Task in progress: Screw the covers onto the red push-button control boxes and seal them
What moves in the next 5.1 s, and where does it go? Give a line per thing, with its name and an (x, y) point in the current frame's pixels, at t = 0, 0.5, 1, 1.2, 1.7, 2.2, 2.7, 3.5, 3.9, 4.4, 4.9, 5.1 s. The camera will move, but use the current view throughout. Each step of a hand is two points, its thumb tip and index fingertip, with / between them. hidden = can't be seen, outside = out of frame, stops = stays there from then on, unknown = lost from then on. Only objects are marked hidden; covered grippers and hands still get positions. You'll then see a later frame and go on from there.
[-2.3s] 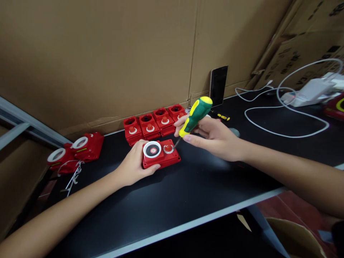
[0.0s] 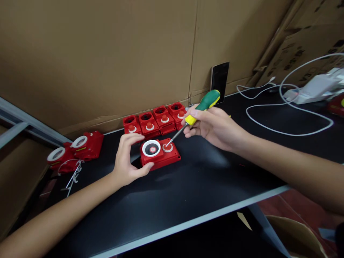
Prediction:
green and yellow screwdriver: (196, 115) (185, 134) (184, 137) (185, 138) (189, 155) (182, 194) (214, 103) (193, 139) (186, 160) (185, 158) (195, 165) (194, 188)
red control box cover: (162, 150) (162, 150) (162, 150) (162, 150) (162, 150) (162, 150) (162, 150) (163, 151) (167, 152) (167, 152) (171, 158) (170, 184)
red control box base with black switch: (163, 162) (163, 162) (163, 162) (163, 162) (163, 162) (163, 162) (163, 162) (162, 163) (163, 164) (163, 164) (156, 146) (160, 150)
white plastic ring: (152, 148) (152, 148) (152, 148) (152, 148) (152, 148) (152, 148) (152, 148) (154, 149) (158, 149) (157, 150) (159, 159) (160, 189)
small silver screw: (166, 145) (149, 160) (150, 162) (150, 163) (157, 170) (161, 175) hidden hidden hidden hidden hidden hidden
left hand: (153, 162)/(145, 140) (149, 158)/(148, 160) (150, 159)/(149, 161) (150, 159)/(149, 162) (154, 167)/(151, 168) (158, 174)/(156, 173) (147, 156)/(147, 142) (152, 161)/(150, 143) (159, 168)/(154, 143) (160, 169)/(155, 142) (159, 164)/(154, 140) (157, 160)/(153, 140)
right hand: (187, 113)/(187, 118) (177, 137)/(176, 137) (176, 140)/(176, 141) (176, 141)/(176, 141) (174, 165)/(171, 165) (176, 181)/(164, 181) (208, 110)/(207, 111) (187, 136)/(179, 131) (178, 161)/(167, 146) (175, 166)/(166, 143) (177, 174)/(172, 152) (180, 194)/(172, 174)

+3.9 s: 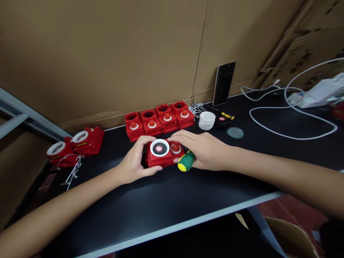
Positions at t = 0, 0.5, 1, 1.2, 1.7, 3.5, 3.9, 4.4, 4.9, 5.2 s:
green and yellow screwdriver: (188, 160) (187, 157) (198, 165) (196, 188) (195, 153) (234, 108) (227, 98) (184, 163) (182, 156) (182, 155)
red control box cover: (169, 150) (169, 150) (173, 156) (171, 183) stops
red control box base with black switch: (165, 162) (165, 162) (159, 143) (163, 148) stops
white plastic ring: (160, 148) (159, 148) (162, 157) (161, 188) stops
left hand: (160, 167)/(156, 141) (161, 168)/(157, 140) (160, 162)/(157, 138) (158, 158)/(155, 138) (157, 156)/(156, 141) (156, 157)/(159, 136) (157, 157)/(156, 136) (161, 161)/(159, 141) stops
right hand: (180, 160)/(169, 144) (176, 165)/(168, 142) (179, 173)/(175, 150) (181, 193)/(174, 173) (186, 147)/(181, 147) (223, 113)/(233, 110) (214, 104)/(216, 105) (182, 159)/(170, 150) (180, 160)/(168, 148) (181, 158)/(170, 153)

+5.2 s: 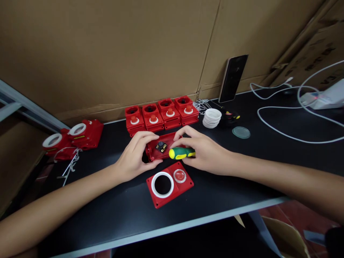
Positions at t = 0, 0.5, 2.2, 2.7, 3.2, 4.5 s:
green and yellow screwdriver: (184, 153) (191, 154) (248, 117) hidden hidden (205, 144)
red control box cover: (171, 183) (171, 183) (171, 183) (171, 183) (171, 183) (178, 175)
white plastic ring: (162, 185) (162, 185) (162, 185) (162, 185) (162, 185) (170, 177)
left hand: (161, 158)/(160, 137) (162, 159)/(161, 141) (161, 158)/(160, 141) (161, 158)/(161, 141) (160, 157)/(160, 140) (168, 192)/(169, 173)
right hand: (182, 156)/(171, 150) (182, 164)/(177, 163) (237, 124)/(237, 127) unknown

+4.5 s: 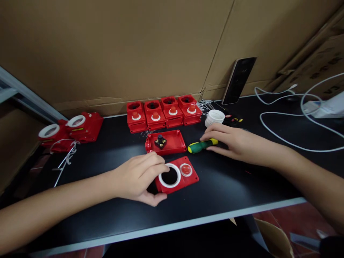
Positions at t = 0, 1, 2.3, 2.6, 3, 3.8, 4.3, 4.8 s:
green and yellow screwdriver: (206, 145) (208, 137) stops
white plastic ring: (170, 176) (171, 169) (171, 173) (172, 175) (172, 172) stops
left hand: (167, 191)/(169, 172) (159, 179)/(172, 162) (160, 178)/(170, 163) (163, 175)/(166, 161) (161, 175)/(167, 161) stops
right hand: (208, 147)/(201, 143) (182, 171)/(173, 166) (182, 190)/(174, 167) (182, 190)/(178, 165) (181, 186)/(182, 168) (181, 191)/(181, 167) (182, 189)/(183, 170) (181, 188)/(179, 165)

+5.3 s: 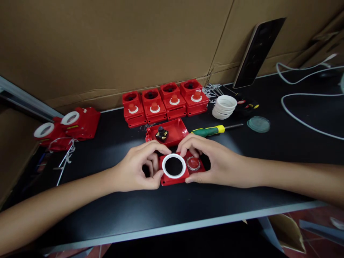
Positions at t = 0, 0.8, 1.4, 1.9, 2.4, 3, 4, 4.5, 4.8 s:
left hand: (162, 174)/(170, 158) (163, 171)/(168, 156) (163, 172)/(170, 159) (163, 166)/(170, 156) (169, 180)/(170, 158) (174, 186)/(162, 161) (175, 183)/(163, 159) stops
right hand: (183, 184)/(181, 160) (183, 183)/(185, 161) (182, 182)/(181, 159) (182, 181)/(190, 165) (187, 168)/(178, 156) (185, 164)/(180, 158) (185, 166)/(180, 160) (187, 168)/(181, 162) (185, 164)/(183, 161)

